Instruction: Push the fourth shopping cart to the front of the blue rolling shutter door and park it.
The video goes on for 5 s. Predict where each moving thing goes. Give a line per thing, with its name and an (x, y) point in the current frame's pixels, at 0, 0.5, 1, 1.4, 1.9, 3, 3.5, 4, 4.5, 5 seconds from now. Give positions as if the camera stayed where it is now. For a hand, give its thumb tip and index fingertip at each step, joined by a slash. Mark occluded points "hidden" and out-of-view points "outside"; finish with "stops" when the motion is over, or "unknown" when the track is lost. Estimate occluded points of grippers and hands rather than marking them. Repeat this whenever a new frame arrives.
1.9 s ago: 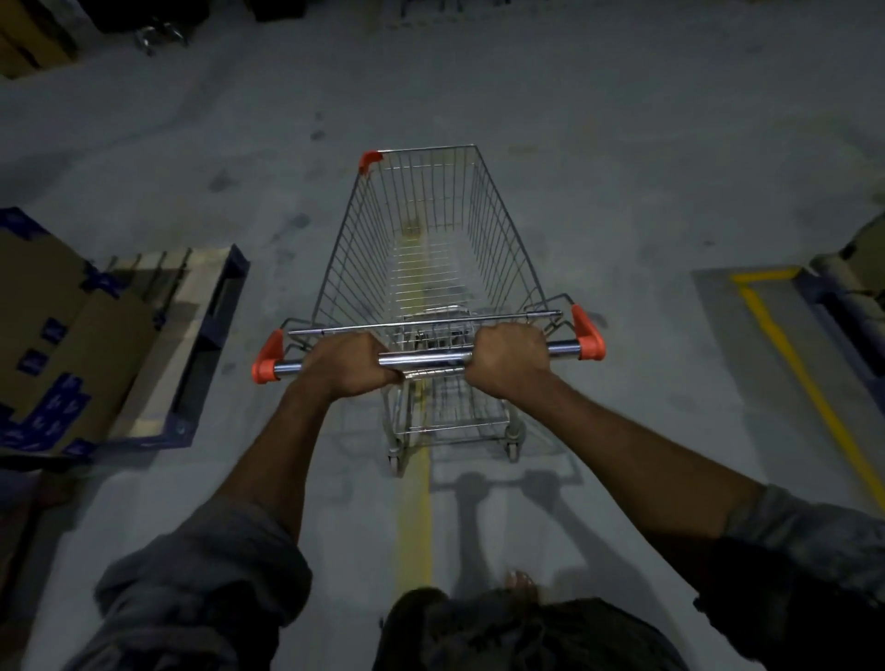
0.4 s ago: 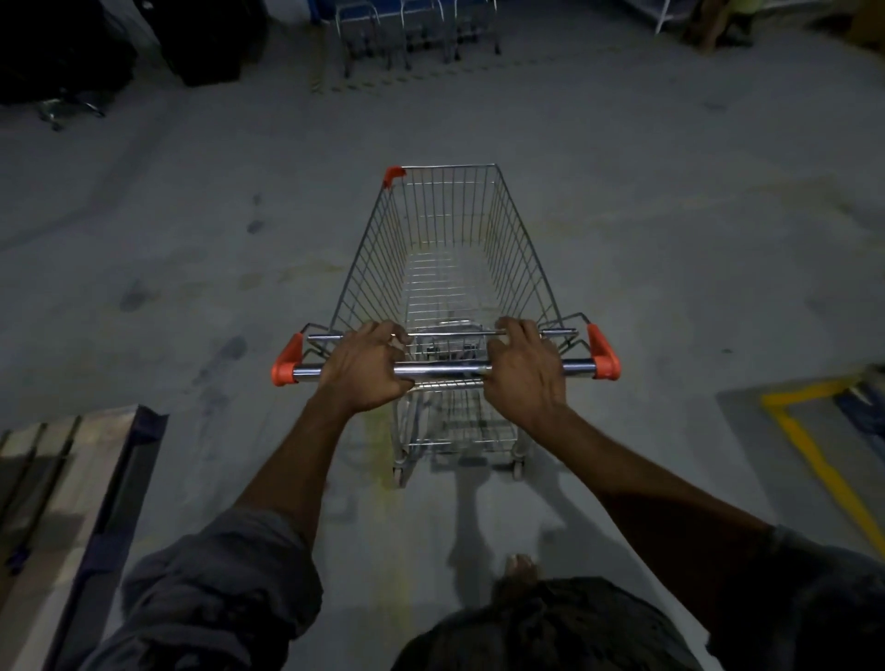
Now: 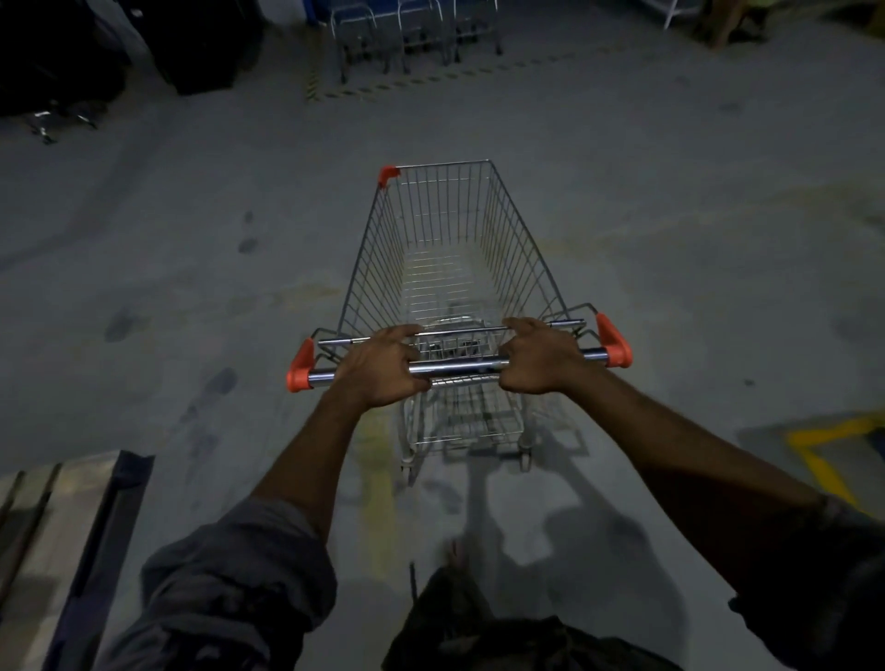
wire shopping cart with plain chrome handle: (451, 293) (441, 191) (450, 131) (471, 86) (479, 51) outside outside outside outside outside
left hand: (429, 380)/(421, 360) (417, 259)/(423, 218) (431, 184)/(435, 153) (448, 135)/(449, 111) (457, 93)/(446, 93) (485, 31)/(476, 36) (498, 10)/(492, 10) outside outside outside
right hand: (502, 372)/(499, 353) (478, 256)/(484, 247) (485, 181)/(488, 175) (493, 129)/(499, 125) (496, 94)/(504, 87) (512, 22)/(519, 28) (524, 3)/(528, 8) outside outside outside

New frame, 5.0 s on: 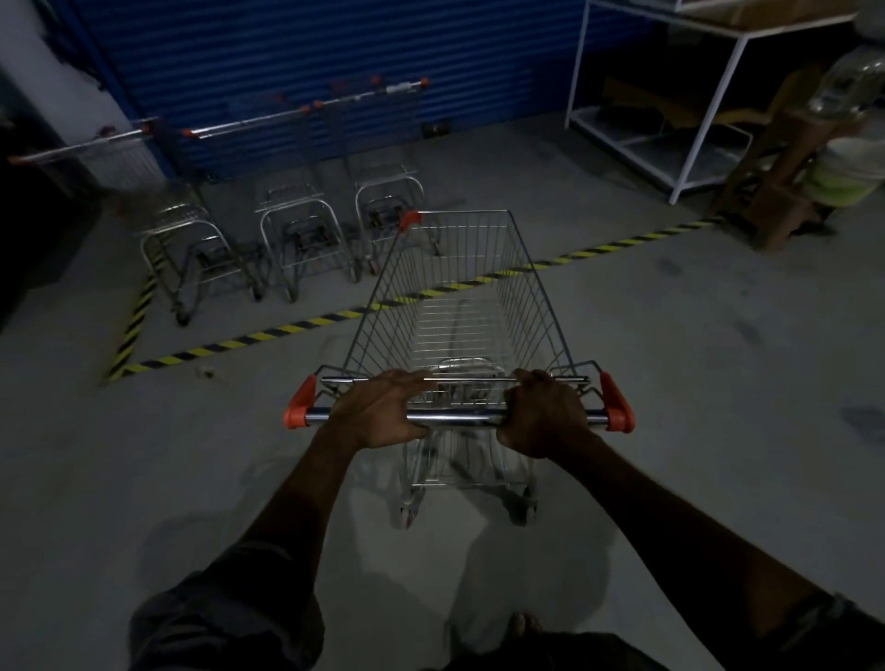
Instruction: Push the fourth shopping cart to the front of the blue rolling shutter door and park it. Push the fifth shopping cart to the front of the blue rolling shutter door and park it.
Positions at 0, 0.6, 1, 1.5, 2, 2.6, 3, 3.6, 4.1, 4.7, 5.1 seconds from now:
wire shopping cart with plain chrome handle: (458, 336) (472, 264) (480, 224) (493, 182) (501, 159) (489, 134) (476, 126) (457, 117) (458, 113) (462, 126) (462, 126)
left hand: (430, 425)/(436, 371) (441, 277)/(447, 251) (454, 214)/(457, 198) (481, 156)/(474, 162) (508, 115)/(499, 126) (497, 99)/(489, 101) (486, 90)/(478, 86) (474, 83)/(470, 73) (469, 108)/(460, 87) (466, 98)/(456, 85) (479, 76)/(465, 80)
right hand: (498, 422)/(510, 403) (496, 278)/(506, 273) (503, 212)/(510, 213) (524, 164)/(529, 164) (542, 128)/(545, 130) (514, 89)/(525, 95) (506, 78)/(514, 84) (499, 69)/(503, 71) (505, 88)/(502, 72) (494, 79)/(492, 86) (492, 78)/(489, 85)

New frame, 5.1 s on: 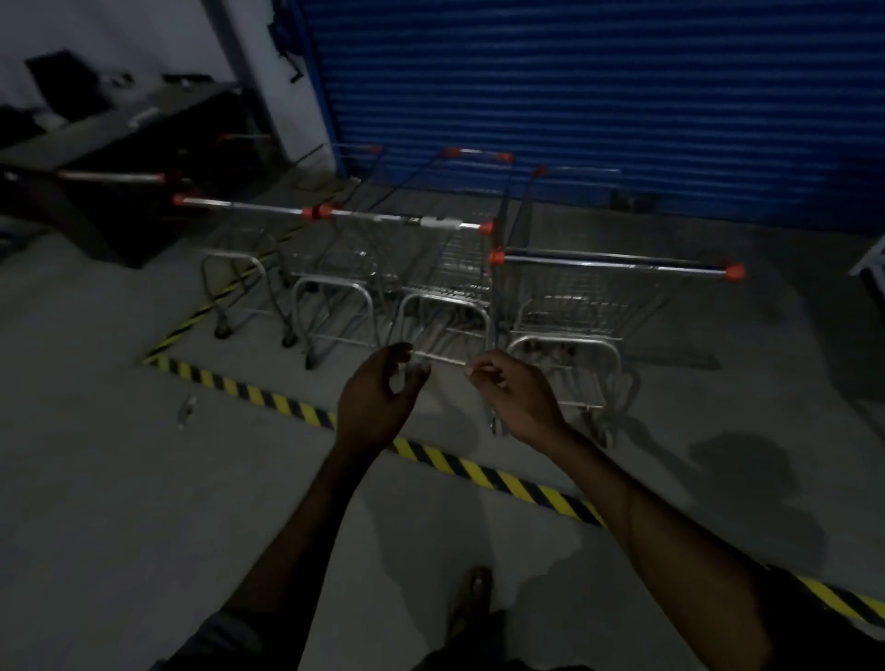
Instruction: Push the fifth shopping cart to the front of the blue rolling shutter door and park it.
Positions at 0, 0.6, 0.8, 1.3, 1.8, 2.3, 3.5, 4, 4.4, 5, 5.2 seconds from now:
left hand: (425, 365)/(410, 348) (206, 516)/(195, 492) (91, 607)/(70, 575) outside unknown
right hand: (468, 370)/(468, 372) (289, 485)/(297, 489) (171, 574)/(192, 549) outside unknown

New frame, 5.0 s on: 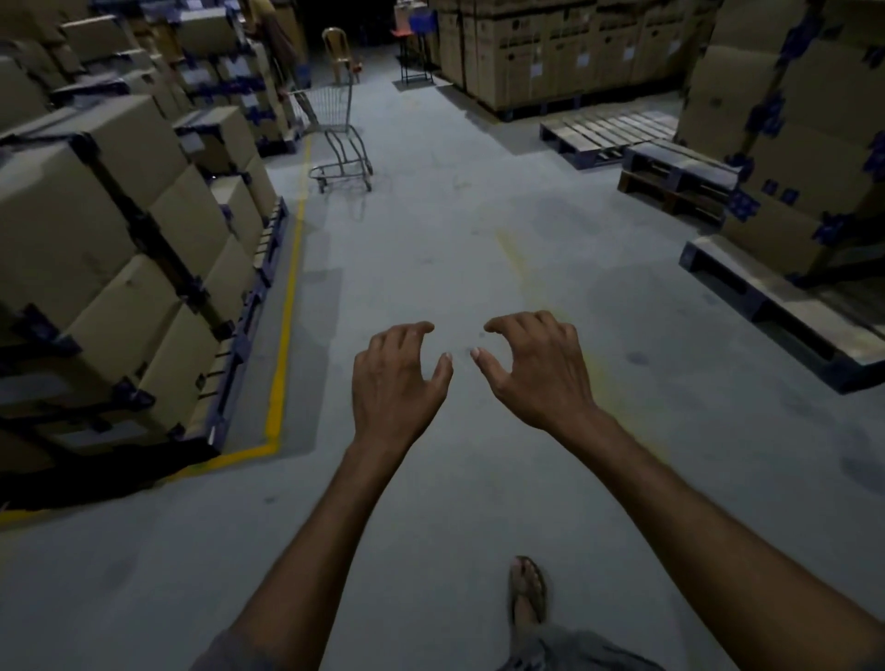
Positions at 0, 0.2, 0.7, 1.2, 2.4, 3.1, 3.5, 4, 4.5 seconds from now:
left hand: (444, 355)/(427, 329) (441, 279)/(425, 262) (407, 194)/(392, 180) (370, 150)/(360, 137) (337, 90)/(331, 87) (339, 78)/(335, 72) (348, 64)/(343, 57) stops
right hand: (477, 348)/(491, 330) (470, 271)/(477, 259) (430, 189)/(435, 184) (389, 141)/(394, 130) (349, 99)/(353, 95) (346, 73)/(349, 67) (358, 65)/(361, 62) (356, 64)/(358, 60) (354, 57)/(355, 51)

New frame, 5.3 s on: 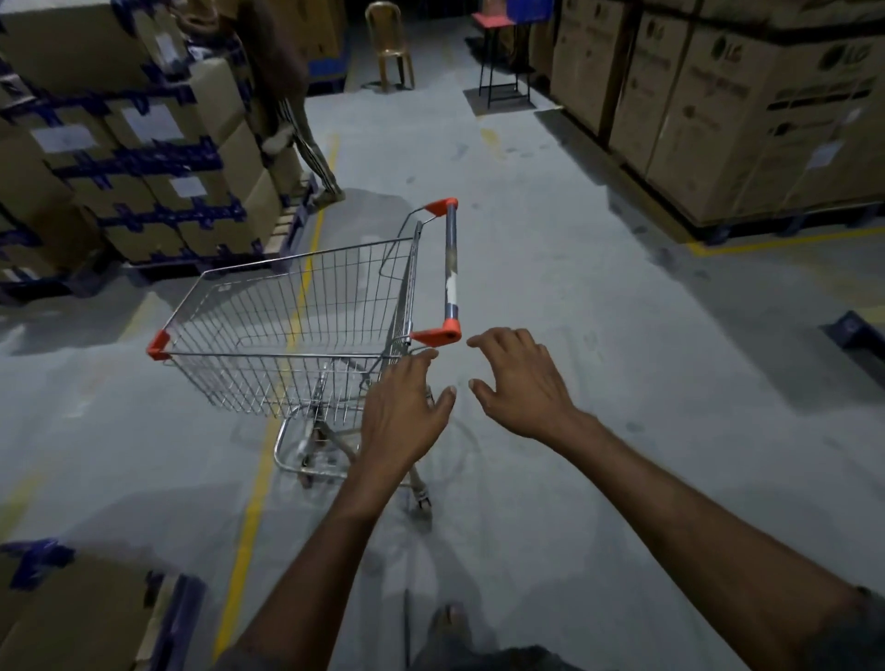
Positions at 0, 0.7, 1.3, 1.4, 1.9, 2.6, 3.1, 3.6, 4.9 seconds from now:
wire shopping cart with taped handle: (315, 336) (323, 337) (340, 355) (342, 361) (361, 395) (429, 451) (511, 484) (594, 549) outside
left hand: (453, 382)/(437, 346) (447, 354)/(434, 337) (429, 420)/(414, 421) (424, 448)/(410, 434) (420, 561)/(397, 534) outside outside outside unknown
right hand: (473, 379)/(473, 338) (471, 360)/(441, 326) (477, 430)/(423, 395) (474, 446)/(422, 407) (473, 519)/(437, 475) outside outside outside unknown

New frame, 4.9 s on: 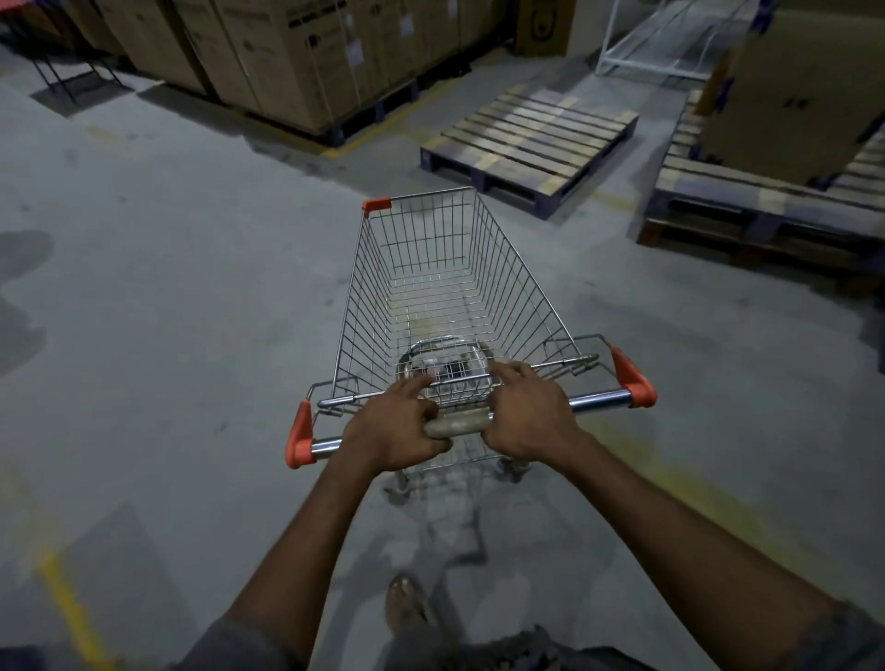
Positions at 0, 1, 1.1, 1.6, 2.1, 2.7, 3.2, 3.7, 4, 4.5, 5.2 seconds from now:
wire shopping cart with taped handle: (442, 318) (564, 405) (572, 414) (659, 507) outside outside outside outside outside hidden hidden
left hand: (450, 441)/(435, 425) (496, 553)/(488, 532) (502, 567)/(498, 544) outside/(564, 646) outside outside outside outside outside outside unknown
right hand: (487, 430)/(494, 413) (555, 581)/(570, 559) (560, 597)/(576, 573) outside outside outside outside outside outside unknown

